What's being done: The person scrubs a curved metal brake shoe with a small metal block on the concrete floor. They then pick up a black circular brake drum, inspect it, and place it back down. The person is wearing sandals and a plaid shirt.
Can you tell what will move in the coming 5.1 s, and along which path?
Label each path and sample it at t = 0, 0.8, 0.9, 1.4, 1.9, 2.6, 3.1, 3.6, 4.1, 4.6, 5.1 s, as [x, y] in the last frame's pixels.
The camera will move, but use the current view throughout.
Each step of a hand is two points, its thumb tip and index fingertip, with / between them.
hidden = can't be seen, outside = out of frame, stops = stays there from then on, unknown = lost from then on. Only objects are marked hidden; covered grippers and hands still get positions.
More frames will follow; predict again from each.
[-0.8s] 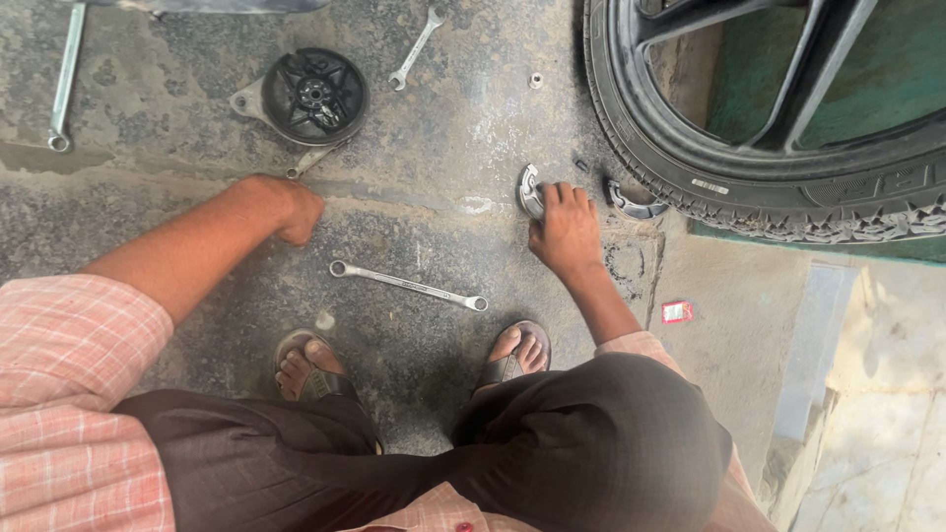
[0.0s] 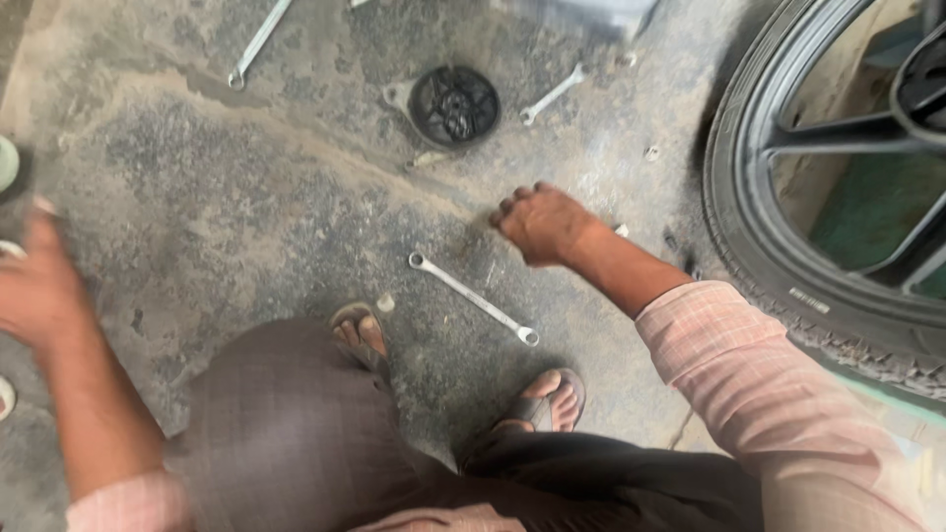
black circular brake drum plate: [454, 108] [454, 108] [454, 108] [456, 102] [506, 121] [530, 131] [539, 127] [560, 119] [577, 115] [557, 120] [546, 140]
left hand: [68, 221]/outside [393, 161]/[374, 95] [418, 161]/[387, 63] [452, 165]/[415, 56] [483, 181]/[476, 72] [481, 99]/[477, 92] [458, 96]/[468, 96] [489, 98]/[490, 95] [487, 123]/[495, 93] [453, 114]/[482, 72] [450, 112]/[500, 116]
right hand: [529, 242]/[507, 228] [566, 275]/[565, 266] [565, 276]/[564, 270] [552, 284]/[549, 270] [547, 189]/[555, 124] [603, 157]/[581, 131] [602, 157]/[597, 133] [627, 135]/[624, 115] [629, 133]/[636, 120] [625, 115]/[621, 117] [647, 114]/[647, 84]

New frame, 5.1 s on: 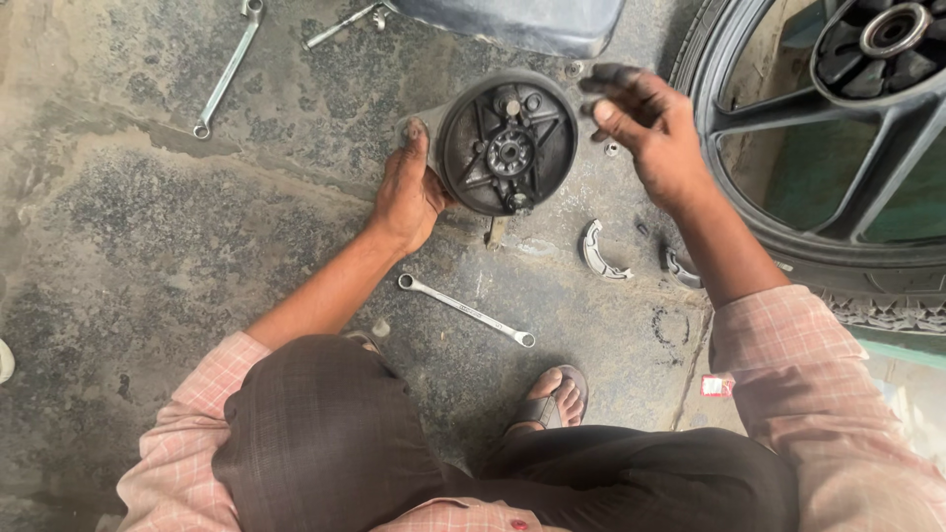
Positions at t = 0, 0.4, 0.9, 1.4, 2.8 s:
black circular brake drum plate: [507, 145] [493, 145] [488, 150] [483, 150] [441, 176]
left hand: [412, 131]/[460, 128] [404, 132]/[450, 128] [398, 139]/[442, 134] [394, 140]/[435, 131] [352, 147]/[398, 144]
right hand: [596, 108]/[592, 80] [538, 210]/[545, 93] [534, 221]/[544, 93] [542, 210]/[558, 139] [302, 189]/[282, 20]

